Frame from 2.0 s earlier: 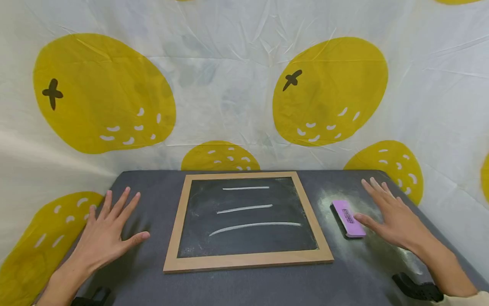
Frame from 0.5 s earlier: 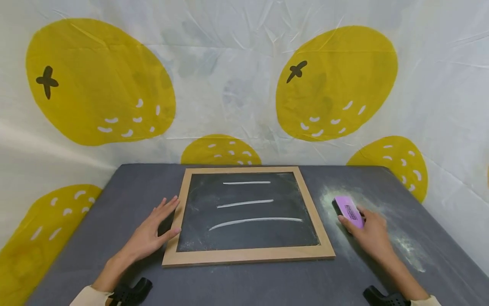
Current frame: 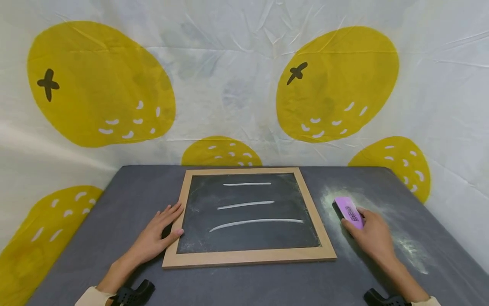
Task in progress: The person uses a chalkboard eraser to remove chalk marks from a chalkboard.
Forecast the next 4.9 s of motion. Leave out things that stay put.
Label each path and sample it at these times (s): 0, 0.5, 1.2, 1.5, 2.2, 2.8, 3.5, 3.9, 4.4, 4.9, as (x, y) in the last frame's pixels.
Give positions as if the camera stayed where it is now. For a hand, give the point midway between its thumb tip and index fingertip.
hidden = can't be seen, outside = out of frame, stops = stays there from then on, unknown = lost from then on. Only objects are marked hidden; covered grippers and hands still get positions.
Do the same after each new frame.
purple chalkboard eraser: (349, 213) (349, 213) (329, 191) (311, 186) (288, 181) (283, 181) (258, 182) (243, 181) (223, 183) (227, 182)
right hand: (357, 216) (357, 215) (337, 193) (318, 187) (297, 182) (289, 180) (264, 182) (248, 182) (227, 183) (231, 182)

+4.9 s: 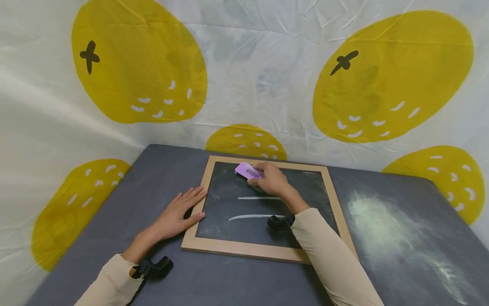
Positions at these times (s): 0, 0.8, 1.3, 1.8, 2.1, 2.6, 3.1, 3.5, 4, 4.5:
purple chalkboard eraser: (250, 173) (295, 176) (307, 179) (288, 176) (270, 174) (247, 174) (244, 180) (275, 177) (309, 188) (302, 190)
right hand: (255, 174) (302, 176) (313, 180) (293, 178) (275, 176) (252, 176) (251, 181) (282, 179) (314, 192) (307, 192)

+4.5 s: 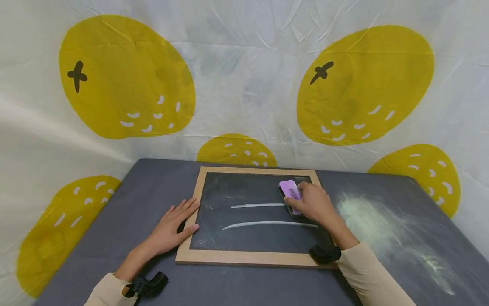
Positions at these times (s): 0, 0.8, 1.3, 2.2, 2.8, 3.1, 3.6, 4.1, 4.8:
purple chalkboard eraser: (291, 194) (257, 194) (233, 197) (259, 195) (296, 193) (298, 195) (267, 194) (238, 196) (231, 203)
right hand: (296, 196) (262, 197) (238, 202) (263, 196) (301, 194) (304, 198) (272, 195) (243, 197) (237, 205)

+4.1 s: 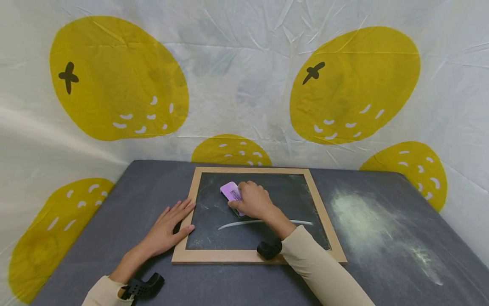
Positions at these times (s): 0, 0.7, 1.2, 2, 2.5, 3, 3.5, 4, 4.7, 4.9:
purple chalkboard eraser: (233, 196) (227, 203) (285, 202) (302, 214) (280, 214) (246, 214) (223, 216) (221, 226) (286, 213) (300, 214)
right hand: (238, 197) (232, 204) (290, 204) (306, 216) (285, 216) (251, 216) (227, 219) (226, 228) (290, 215) (304, 216)

